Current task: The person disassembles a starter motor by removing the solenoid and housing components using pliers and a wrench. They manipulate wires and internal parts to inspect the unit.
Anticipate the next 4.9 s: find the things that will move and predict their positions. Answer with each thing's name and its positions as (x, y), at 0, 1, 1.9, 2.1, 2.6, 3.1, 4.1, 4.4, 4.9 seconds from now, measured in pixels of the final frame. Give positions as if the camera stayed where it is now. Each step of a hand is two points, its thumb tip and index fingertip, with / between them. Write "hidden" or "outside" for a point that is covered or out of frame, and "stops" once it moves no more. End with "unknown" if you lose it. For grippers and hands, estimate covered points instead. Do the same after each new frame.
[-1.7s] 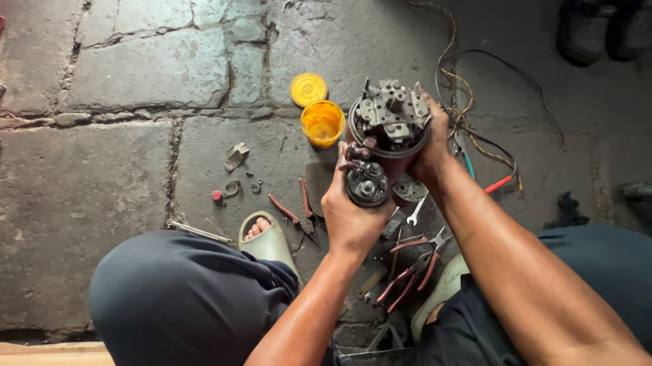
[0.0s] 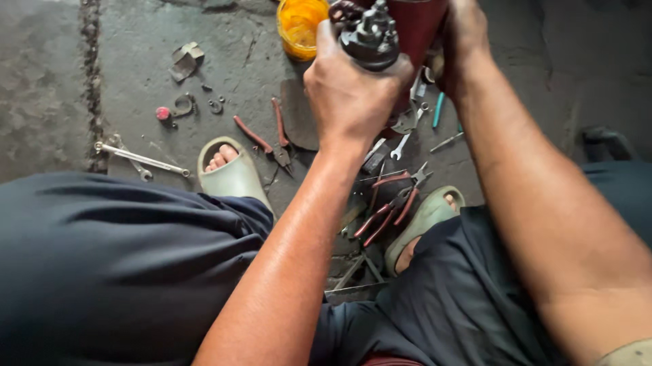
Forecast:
dark red starter motor with solenoid: (397, 25) (412, 56) (407, 31) (405, 26) (403, 21) (401, 27) (395, 28) (399, 29) (393, 38)
red-handled circlip pliers: (412, 185) (408, 178) (598, 85) (629, 107) (440, 118) (428, 92) (441, 76) (464, 75) (513, 80)
left hand: (397, 50)/(356, 25) (409, 114)/(364, 58) (414, 84)/(361, 60) (413, 80)/(357, 58) (420, 72)/(356, 54) (413, 83)/(352, 60) (409, 83)/(351, 66) (406, 83)/(351, 67) (392, 85)/(351, 61)
right hand: outside (397, 170)/(413, 184) (584, 110)/(594, 110) (642, 147)/(575, 103) (455, 182)/(427, 150) (452, 167)/(428, 145) (476, 127)/(422, 138) (455, 164)/(414, 141) (453, 170)/(415, 155)

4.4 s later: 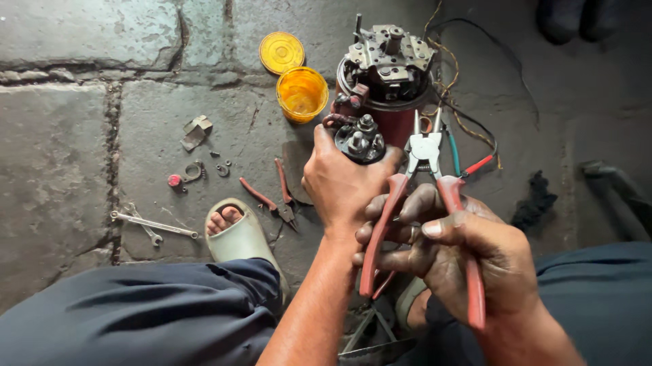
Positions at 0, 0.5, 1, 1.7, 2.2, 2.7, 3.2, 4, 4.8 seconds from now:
dark red starter motor with solenoid: (381, 102) (376, 109) (384, 114) (377, 116) (383, 117) (397, 114) (399, 110) (410, 111) (398, 105)
red-handled circlip pliers: (424, 181) (474, 168) (431, 174) (432, 159) (452, 155) (443, 150) (459, 141) (457, 141) (491, 175)
left hand: (393, 145)/(343, 135) (380, 148)/(342, 130) (372, 142)/(344, 132) (361, 163)/(340, 139) (373, 150)/(345, 132) (381, 170)/(353, 143) (369, 164)/(359, 183) (367, 175)/(353, 186) (398, 143)/(363, 121)
right hand: (441, 227)/(402, 207) (442, 229)/(406, 216) (409, 228)/(385, 219) (406, 214)/(390, 206) (409, 158)/(386, 192) (438, 188)/(416, 180) (451, 198)/(420, 187) (456, 193)/(427, 184) (498, 240)/(453, 204)

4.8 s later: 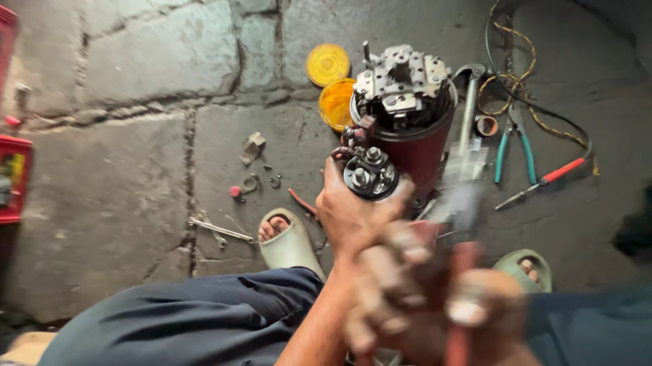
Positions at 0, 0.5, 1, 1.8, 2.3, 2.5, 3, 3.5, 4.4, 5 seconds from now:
dark red starter motor with solenoid: (397, 132) (379, 129) (383, 154) (397, 180) (398, 169) (375, 173) (398, 160) (400, 157) stops
red-handled circlip pliers: (448, 244) (454, 241) (453, 255) (526, 334) (526, 334) (526, 334) (526, 334) hidden hidden hidden
red-handled combination pliers: (445, 279) (445, 279) (445, 279) (445, 279) (472, 268) (486, 243) (443, 283) (442, 296) (434, 289) (432, 292)
left hand: (396, 174)/(360, 150) (398, 172)/(343, 132) (402, 204)/(335, 153) (418, 218)/(351, 177) (422, 214)/(341, 179) (400, 205)/(310, 172) (415, 203)/(345, 147) (425, 213)/(344, 145) stops
right hand: (472, 316)/(423, 263) (550, 292)/(532, 249) (505, 215)/(506, 217) (460, 245)/(489, 250) (464, 251)/(465, 258) (482, 242)/(481, 243) (450, 351)/(418, 273) outside/(417, 291) (435, 349)/(404, 299) (430, 361)/(394, 301)

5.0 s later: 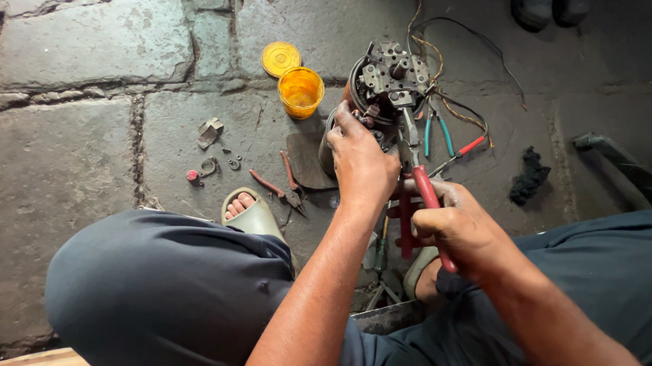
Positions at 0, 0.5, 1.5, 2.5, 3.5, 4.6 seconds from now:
dark red starter motor with solenoid: (379, 107) (378, 105) (379, 106) (351, 104) (353, 120) (333, 123)
red-handled combination pliers: (416, 178) (415, 178) (428, 190) (508, 186) (386, 238) (386, 238)
left hand: (393, 147)/(337, 102) (391, 146)/(337, 101) (404, 147)/(339, 104) (327, 123)/(323, 68) (277, 72)/(289, 81) (265, 67)/(285, 65)
right hand: (420, 224)/(386, 203) (417, 223)/(388, 203) (416, 216)/(400, 184) (476, 212)/(464, 175) (387, 144)/(379, 149) (370, 137)/(357, 129)

